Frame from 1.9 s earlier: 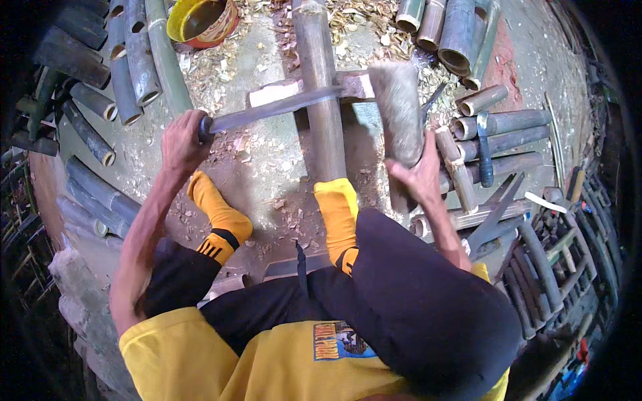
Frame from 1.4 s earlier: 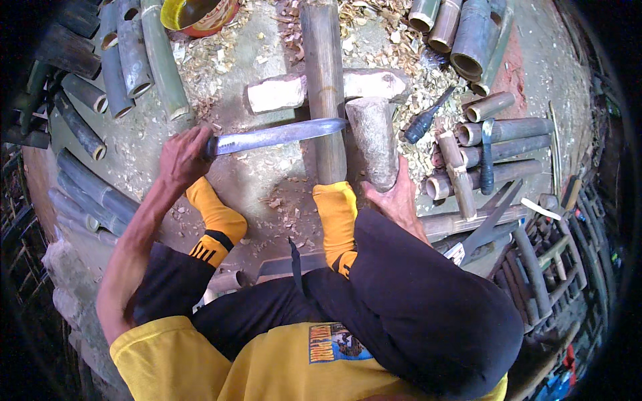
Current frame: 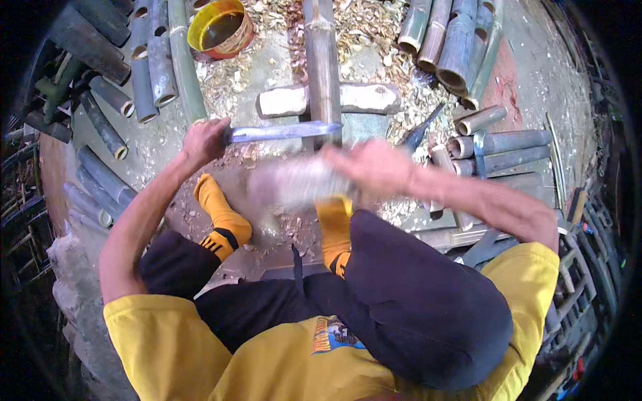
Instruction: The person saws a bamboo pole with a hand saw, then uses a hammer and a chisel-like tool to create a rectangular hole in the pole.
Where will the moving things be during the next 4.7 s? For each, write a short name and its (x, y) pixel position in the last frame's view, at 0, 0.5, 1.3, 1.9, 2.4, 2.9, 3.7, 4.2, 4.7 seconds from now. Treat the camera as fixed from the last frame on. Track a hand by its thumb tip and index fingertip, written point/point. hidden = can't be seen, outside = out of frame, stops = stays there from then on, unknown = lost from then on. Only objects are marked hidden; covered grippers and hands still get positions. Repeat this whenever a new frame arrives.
long straight machete with dark handle: (276, 132) (279, 130) (297, 167) (178, 58) (158, 65) (278, 96) (277, 98) (273, 100) (269, 108)
thick wooden log mallet: (306, 180) (311, 272) (406, 121) (375, 196) (376, 192) (413, 164) (359, 90) (344, 74) (341, 92)
left hand: (220, 133)/(223, 124) (227, 130)/(228, 121) (248, 209)/(246, 190) (146, 102)/(141, 88) (148, 88)/(140, 70) (223, 121)/(220, 110) (224, 109)/(225, 99) (223, 113)/(222, 105) (226, 116)/(223, 108)
right hand: (338, 208)/(315, 198) (343, 212)/(322, 197) (397, 162)/(424, 132) (375, 227)/(402, 213) (380, 229)/(405, 196) (396, 188)/(433, 155) (369, 119)/(365, 62) (358, 104)/(355, 47) (348, 113)/(353, 60)

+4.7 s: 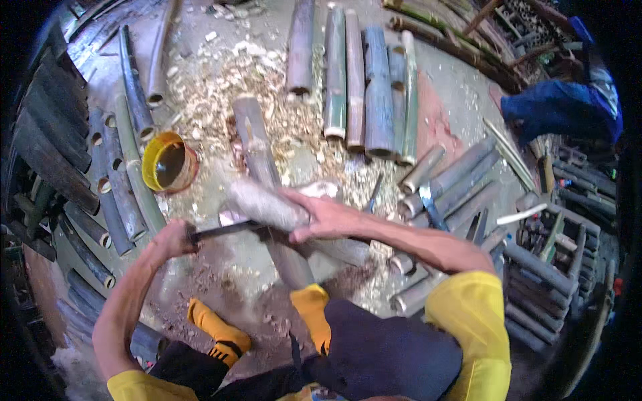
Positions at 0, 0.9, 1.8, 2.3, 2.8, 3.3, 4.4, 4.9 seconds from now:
long straight machete with dark handle: (229, 230) (261, 276) (247, 251) (249, 253) (247, 251) (247, 247) (247, 243) (246, 209)
thick wooden log mallet: (281, 213) (369, 229) (337, 246) (336, 250) (335, 249) (304, 290) (306, 286) (372, 198)
left hand: (194, 245)/(189, 237) (215, 277)/(216, 269) (201, 261)/(200, 253) (200, 264)/(198, 258) (199, 261)/(197, 255) (199, 256)/(198, 246) (199, 252)/(198, 244) (202, 238)/(200, 228)
right hand: (292, 231)/(283, 177) (360, 250)/(381, 209) (336, 282)/(353, 242) (337, 282)/(353, 244) (338, 280)/(353, 241) (334, 288)/(311, 259) (331, 272)/(310, 246) (364, 224)/(383, 182)

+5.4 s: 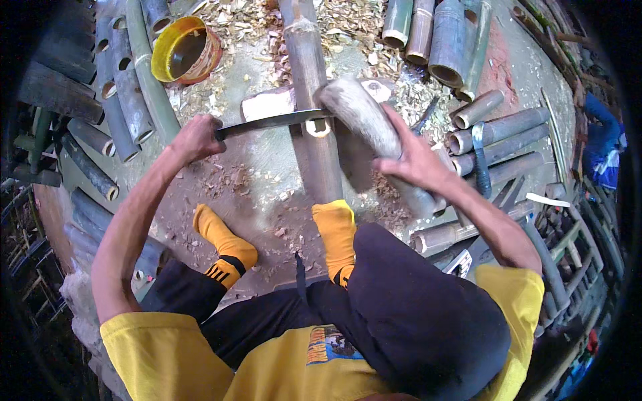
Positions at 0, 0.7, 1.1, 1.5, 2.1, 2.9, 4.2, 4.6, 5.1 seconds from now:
long straight machete with dark handle: (271, 121) (280, 144) (277, 142) (265, 141) (462, 133) (509, 165) stops
thick wooden log mallet: (371, 130) (421, 147) (357, 204) (328, 161) (372, 186) stops
left hand: (218, 144)/(214, 137) (223, 151)/(218, 141) (223, 145)/(221, 138) (224, 150)/(222, 141) (405, 208)/(406, 159) (137, 206)/(133, 177) (168, 187)/(168, 117) (168, 249)/(163, 185) (147, 267)/(138, 214)
right hand: (381, 168)/(391, 109) (411, 172)/(441, 124) (375, 211)/(379, 174) (355, 199)/(350, 152) (404, 200)/(425, 178) (465, 169)/(478, 160) unknown

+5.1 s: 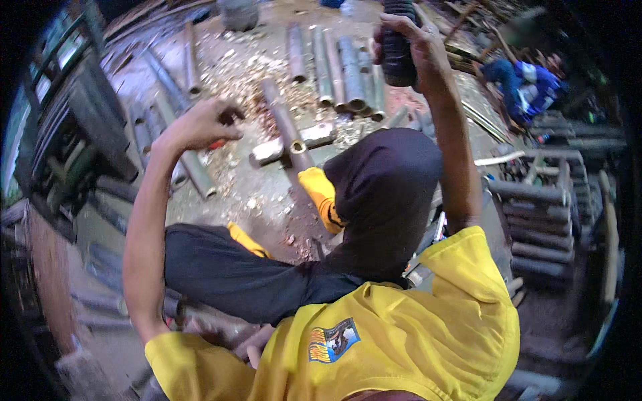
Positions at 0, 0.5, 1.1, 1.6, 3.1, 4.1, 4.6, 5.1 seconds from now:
curved carving knife with black wrapped handle: (398, 42) (242, 102) (223, 116) (326, 172) (226, 120) (323, 165) (312, 174) (319, 168)
left hand: (237, 132)/(237, 118) (225, 176)/(229, 153) (213, 173)/(217, 147) (218, 180)/(222, 158) (225, 134)/(221, 123) (220, 156)/(224, 144) stops
right hand: (385, 17)/(384, 15) (252, 107)/(246, 90) (229, 116)/(229, 111) (334, 172)/(332, 180) (239, 124)/(238, 112) (329, 163)/(326, 172) (321, 173)/(318, 181) (322, 173)/(322, 180)

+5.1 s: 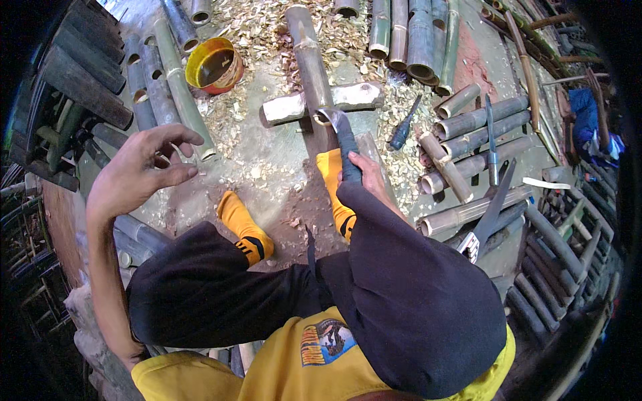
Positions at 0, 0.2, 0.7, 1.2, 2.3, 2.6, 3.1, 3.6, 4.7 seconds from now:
curved carving knife with black wrapped handle: (346, 143) (343, 145) (360, 149) (332, 111) (349, 142) (348, 143) (349, 145) (349, 143) (389, 119)
right hand: (348, 159)/(346, 165) (350, 156)/(346, 164) (366, 153)/(363, 162) (333, 125)/(344, 119) (353, 160)/(350, 157) (352, 159)/(350, 153) (355, 157)/(354, 153) (355, 157)/(355, 154) (386, 142)/(388, 111)

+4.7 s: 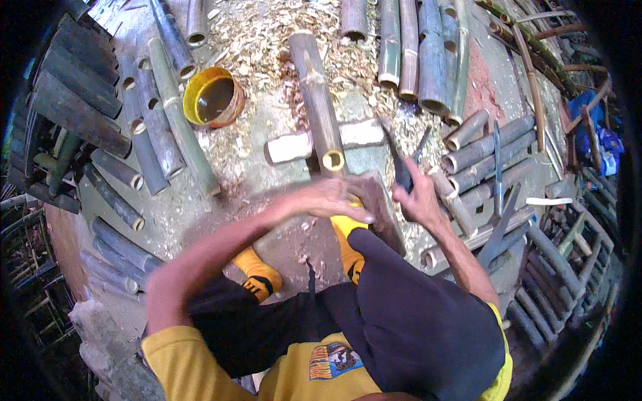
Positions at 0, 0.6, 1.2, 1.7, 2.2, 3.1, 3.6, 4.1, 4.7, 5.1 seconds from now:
curved carving knife with black wrapped handle: (399, 165) (368, 180) (352, 207) (374, 136) (348, 204) (420, 141) (388, 121) (297, 146) (277, 188) (283, 171)
left hand: (366, 221)/(364, 193) (359, 168)/(373, 166) (350, 186)/(356, 197) (340, 154)/(352, 145) (349, 186)/(356, 197) (352, 189)/(341, 177) (351, 192)/(343, 181) (277, 185)/(272, 164) (254, 200)/(261, 186) (253, 171)/(260, 161)
right hand: (396, 190)/(398, 156) (398, 181)/(365, 164) (357, 225)/(352, 188) (367, 150)/(351, 144) (353, 214)/(351, 192) (413, 134)/(408, 132) (376, 113)/(379, 111) (315, 152)/(314, 116) (293, 191)/(281, 166) (292, 186)/(282, 157)

